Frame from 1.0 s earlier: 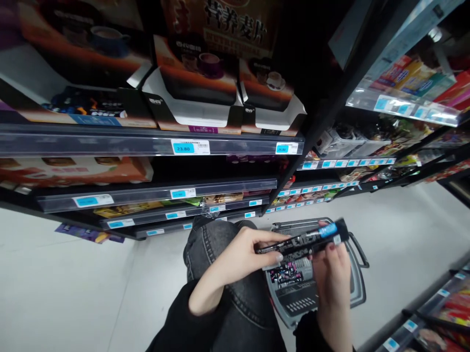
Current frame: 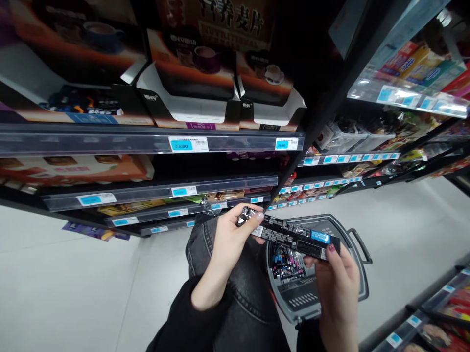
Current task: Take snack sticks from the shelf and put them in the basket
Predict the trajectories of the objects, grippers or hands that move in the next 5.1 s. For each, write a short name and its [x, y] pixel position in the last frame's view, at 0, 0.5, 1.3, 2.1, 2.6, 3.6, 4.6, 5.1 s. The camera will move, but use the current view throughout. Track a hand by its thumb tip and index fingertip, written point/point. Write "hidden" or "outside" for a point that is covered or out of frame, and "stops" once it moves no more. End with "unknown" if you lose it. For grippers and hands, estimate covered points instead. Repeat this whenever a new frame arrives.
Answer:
black snack stick with blue label: [289, 235] [293, 231] [290, 244] [288, 238] [298, 239] [311, 251] [322, 270] [312, 258]
left hand: [264, 214]/[261, 212] [267, 225]/[261, 201] [266, 247]/[275, 243] [274, 237]/[254, 221] [263, 229]/[272, 216] [307, 273]/[302, 268] [312, 288]/[306, 289] [296, 281]/[297, 280]
right hand: [326, 247]/[319, 243] [327, 243]/[339, 227] [318, 259]/[315, 256] [305, 249]/[322, 269] [340, 252]/[343, 241] [321, 249]/[337, 231] [359, 259]/[346, 262] [333, 248]/[337, 243]

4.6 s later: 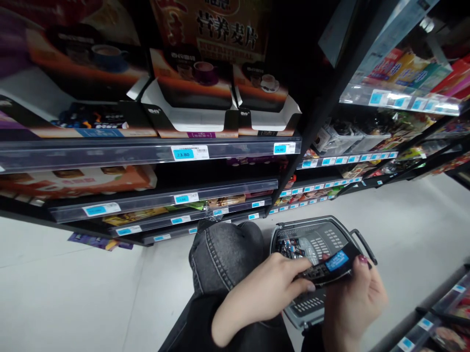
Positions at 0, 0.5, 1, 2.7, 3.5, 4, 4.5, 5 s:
black snack stick with blue label: [323, 270] [313, 259] [311, 246] hidden hidden hidden hidden hidden
black snack stick with blue label: hidden hidden hidden hidden hidden [49, 76] [183, 193] [289, 259]
left hand: [314, 288]/[309, 290] [298, 282]/[299, 281] [301, 277]/[303, 257] [162, 186]/[168, 179] [128, 123]/[110, 130] [76, 69]/[66, 66] [183, 164]/[205, 172] [298, 247]/[298, 249]
right hand: [359, 258]/[347, 261] [333, 248]/[338, 243] [317, 245]/[321, 239] unknown

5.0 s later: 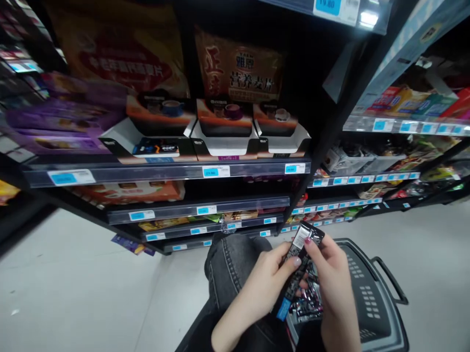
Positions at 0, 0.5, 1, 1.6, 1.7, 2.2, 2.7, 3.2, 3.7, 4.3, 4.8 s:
black snack stick with blue label: [295, 269] [306, 271] [322, 249] [324, 272] [318, 260] [279, 241] [287, 241] [290, 241] [291, 246] [288, 250] [289, 254]
left hand: [303, 257]/[305, 261] [312, 304]/[313, 275] [300, 261]/[291, 239] [308, 316]/[309, 290] [320, 311]/[316, 282] [273, 238]/[281, 248] [255, 227]/[246, 211] [257, 228]/[249, 210] [263, 237]/[265, 223] [269, 249]/[272, 241] [273, 260]/[276, 245]
right hand: [304, 238]/[301, 241] [321, 239]/[317, 240] [363, 246]/[360, 237] [345, 250]/[350, 238] [329, 254]/[330, 237] [318, 255]/[315, 248] [329, 249]/[328, 243] [332, 246]/[330, 242] [336, 247]/[339, 234] [324, 259]/[323, 245] [324, 263]/[323, 262]

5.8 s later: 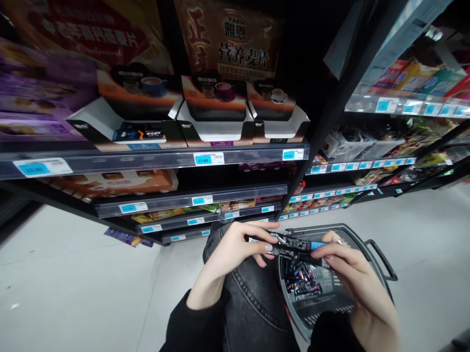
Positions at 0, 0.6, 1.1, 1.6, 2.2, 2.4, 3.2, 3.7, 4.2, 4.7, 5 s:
black snack stick with blue label: [292, 246] [294, 240] [290, 233] [300, 235] [309, 260] [310, 257] [317, 258] [323, 265] [324, 263] [321, 264] [320, 263]
left hand: [274, 247]/[278, 243] [281, 254]/[283, 252] [275, 237]/[260, 219] [279, 257]/[278, 254] [308, 312]/[306, 292] [317, 273]/[315, 266] [319, 272]/[315, 264] [320, 291]/[320, 273] [308, 318]/[321, 292] [300, 336]/[323, 284] [301, 335]/[323, 280]
right hand: [326, 253]/[315, 256] [327, 244]/[319, 250] [318, 239]/[328, 242] [333, 230]/[347, 220] [341, 231]/[343, 221] [331, 233]/[339, 214] [339, 230]/[336, 235] [353, 238]/[348, 243] [362, 234]/[361, 245] [357, 230]/[355, 239] [356, 229]/[355, 239]

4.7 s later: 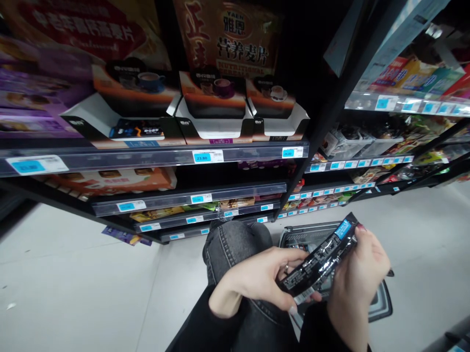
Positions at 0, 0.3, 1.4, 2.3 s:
black snack stick with blue label: [320, 260] [319, 259] [317, 241] [314, 241]
left hand: [300, 330]/[322, 279] [301, 329]/[322, 276] [307, 262]/[296, 264] [309, 254]/[308, 251]
right hand: [355, 227]/[353, 235] [355, 226]/[354, 235] [332, 226]/[331, 220] [325, 225]/[321, 220]

